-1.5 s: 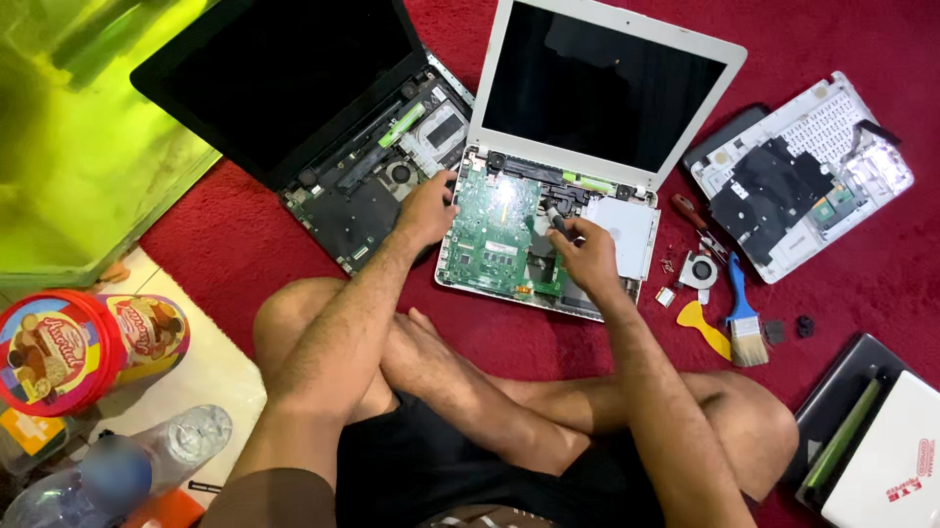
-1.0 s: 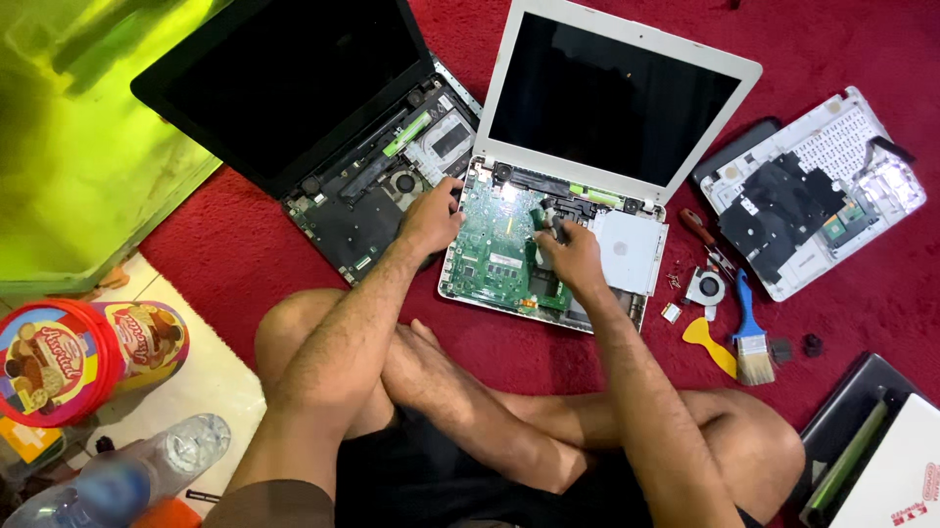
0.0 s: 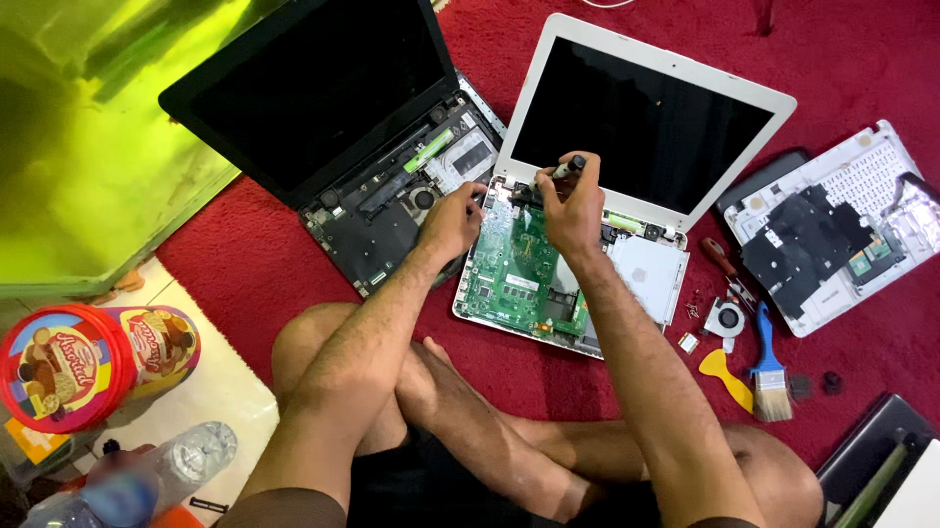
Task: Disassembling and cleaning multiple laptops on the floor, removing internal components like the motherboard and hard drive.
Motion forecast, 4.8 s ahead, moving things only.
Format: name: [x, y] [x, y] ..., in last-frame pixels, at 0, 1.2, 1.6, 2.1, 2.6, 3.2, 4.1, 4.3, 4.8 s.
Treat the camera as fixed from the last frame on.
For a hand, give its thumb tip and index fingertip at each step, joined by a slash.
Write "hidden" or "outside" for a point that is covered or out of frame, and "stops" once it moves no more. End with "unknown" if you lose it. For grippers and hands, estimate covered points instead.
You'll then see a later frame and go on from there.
black and silver screwdriver: [561, 172] [546, 171] [524, 170] [519, 178] [524, 178] [525, 178] [535, 179] [535, 178] [520, 183]
left hand: [478, 216]/[485, 194] [479, 213]/[486, 193] [484, 216]/[488, 193] [486, 220]/[488, 196] [488, 218]/[488, 194] [489, 216]/[489, 194] [479, 192]/[482, 201] [477, 189]/[477, 209] [484, 198]/[486, 205]
right hand: [542, 176]/[563, 160] [532, 176]/[549, 159] [514, 178]/[522, 156] [524, 181]/[530, 180] [540, 178]/[519, 169] [532, 179]/[521, 172] [529, 181]/[528, 177] [530, 180]/[529, 176] [519, 191]/[519, 187]

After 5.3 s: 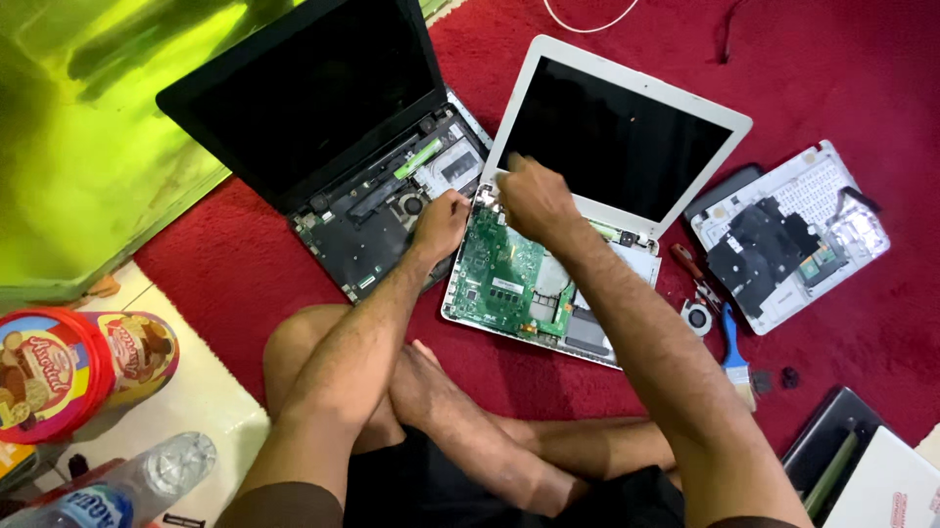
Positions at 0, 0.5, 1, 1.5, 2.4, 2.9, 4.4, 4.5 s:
black and silver screwdriver: [505, 182] [499, 185] [506, 185] [519, 181] [511, 196] hidden [487, 200] [487, 197]
left hand: [471, 205]/[473, 210] [471, 206]/[474, 211] [469, 202]/[471, 207] [476, 204]/[476, 202] [465, 208]/[470, 203] [453, 211]/[465, 210] [477, 229]/[480, 216] [476, 228]/[480, 219]
right hand: [508, 197]/[512, 193] [504, 190]/[500, 183] [508, 191]/[503, 184] [518, 189]/[518, 181] [502, 205]/[505, 198] [490, 215]/[492, 212] [492, 205]/[486, 196] [495, 215]/[488, 192]

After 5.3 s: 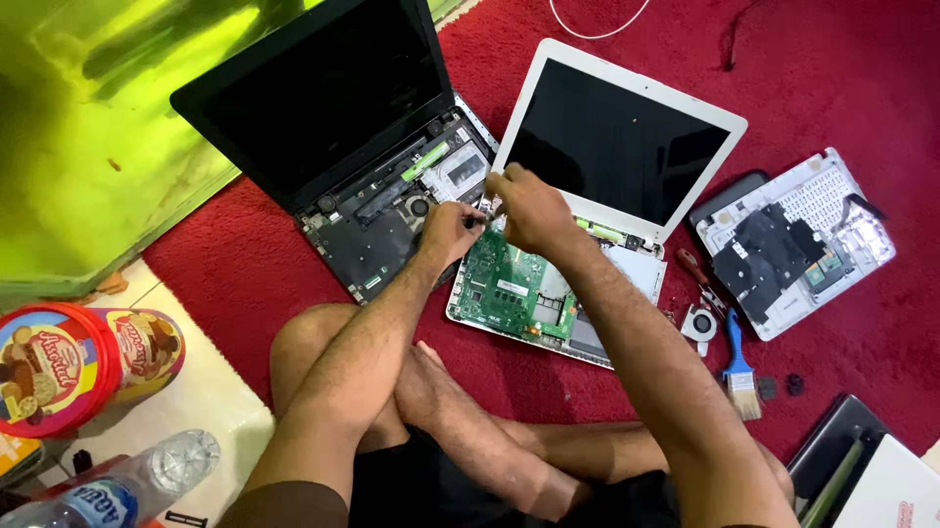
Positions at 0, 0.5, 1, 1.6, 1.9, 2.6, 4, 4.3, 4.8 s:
black and silver screwdriver: [496, 205] [500, 209] [506, 204] [560, 337] [521, 360] hidden [524, 356] stops
left hand: [481, 228]/[487, 220] [481, 228]/[485, 220] [486, 230]/[487, 225] [487, 227]/[481, 231] [481, 227]/[479, 231] [626, 313]/[629, 312] [480, 213]/[487, 216] stops
right hand: [500, 211]/[494, 200] [505, 212]/[494, 201] [509, 215]/[507, 206] [546, 338]/[548, 326] [537, 369]/[533, 356] [629, 299]/[616, 298] [664, 301]/[657, 290] [688, 308]/[675, 294] [684, 306]/[676, 290]

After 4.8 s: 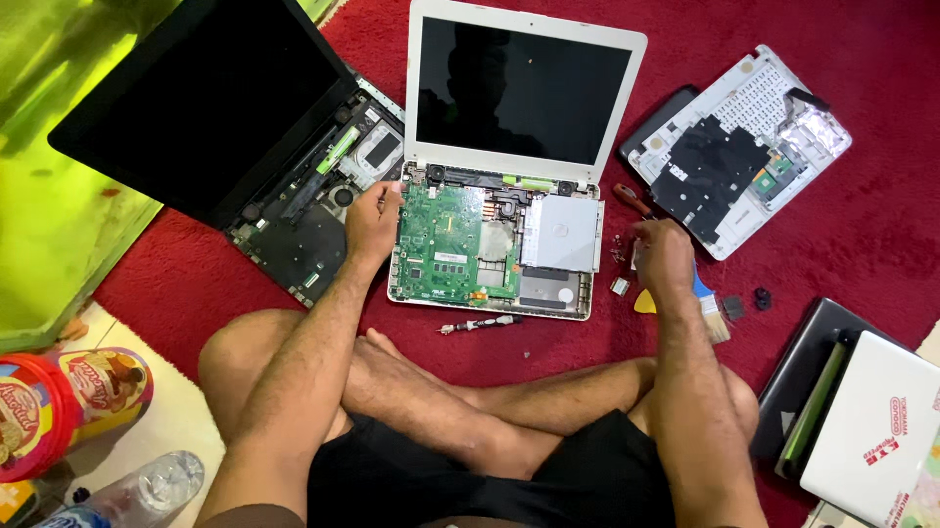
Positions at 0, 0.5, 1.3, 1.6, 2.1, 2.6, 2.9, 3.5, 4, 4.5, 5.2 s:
left hand: [396, 187]/[405, 189] [403, 193]/[405, 188] [422, 204]/[423, 195] [420, 203]/[420, 195] [425, 209]/[430, 200] [425, 213]/[411, 190] [420, 215]/[398, 180] [405, 208]/[412, 194] stops
right hand: [642, 245]/[630, 230] [599, 238]/[598, 228] [429, 199]/[430, 183] [433, 193]/[431, 185] [434, 201]/[433, 187] [430, 187]/[436, 186] [431, 183]/[438, 183] [485, 243]/[489, 232] [489, 233]/[494, 217] [502, 190]/[503, 175] [496, 183]/[498, 174]

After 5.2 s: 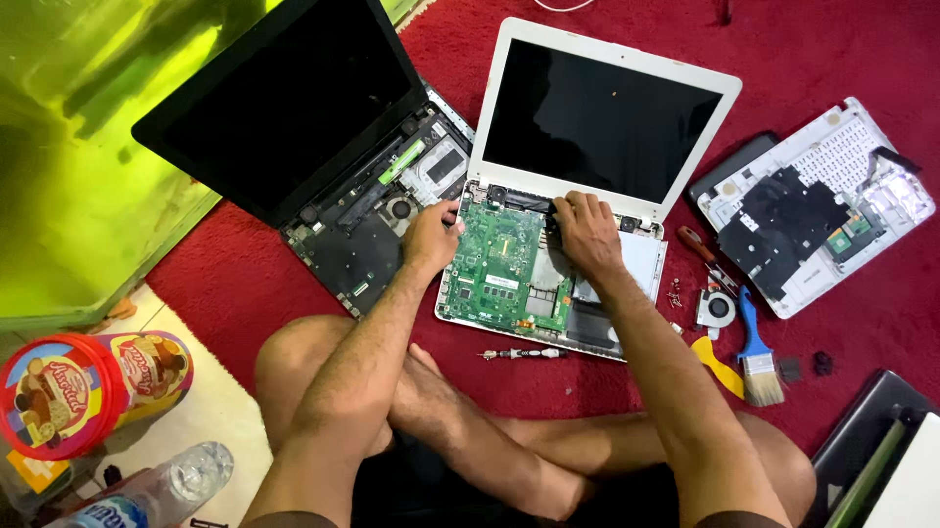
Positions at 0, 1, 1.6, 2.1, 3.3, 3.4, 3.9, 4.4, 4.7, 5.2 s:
black laptop battery with green label: [557, 205] [561, 209] [558, 209] [558, 210] [559, 212] [559, 210] [557, 208] [577, 174] [717, 202] [758, 236]
left hand: [460, 230]/[460, 213] [548, 307]/[547, 286] [530, 302]/[545, 287] [528, 304]/[541, 290] [529, 300]/[538, 291] [530, 299]/[536, 291] [531, 302]/[533, 297] [530, 302]/[532, 298] [536, 293]/[540, 286] [496, 277]/[496, 256]
right hand: [555, 212]/[559, 203] [553, 215]/[557, 203] [550, 219]/[553, 200] [550, 230]/[553, 225] [554, 218]/[558, 201] [551, 218]/[552, 202] [552, 207]/[552, 203] [583, 195]/[587, 181] [724, 219]/[725, 206] [755, 256]/[775, 235]

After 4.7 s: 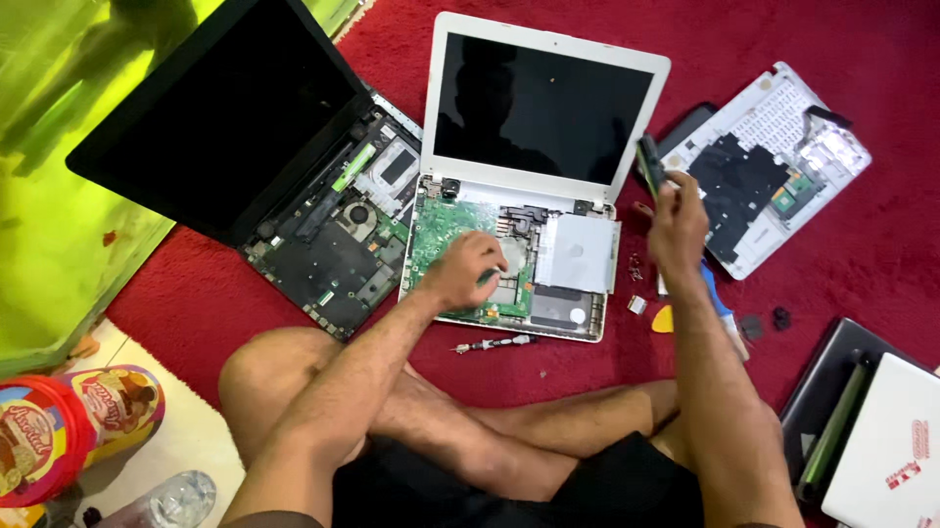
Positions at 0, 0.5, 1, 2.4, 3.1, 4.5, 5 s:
black laptop battery with green label: [654, 169] [703, 199] [695, 206] [716, 227] stops
left hand: [497, 279]/[500, 271] [449, 266]/[448, 246] [437, 255]/[441, 244] [423, 242]/[421, 234] [425, 246]/[426, 239] stops
right hand: [664, 185]/[664, 173] [703, 219]/[718, 197] [704, 227]/[711, 199] [605, 263]/[616, 236] [501, 313]/[496, 279] [512, 288]/[506, 265] [517, 273]/[520, 246]

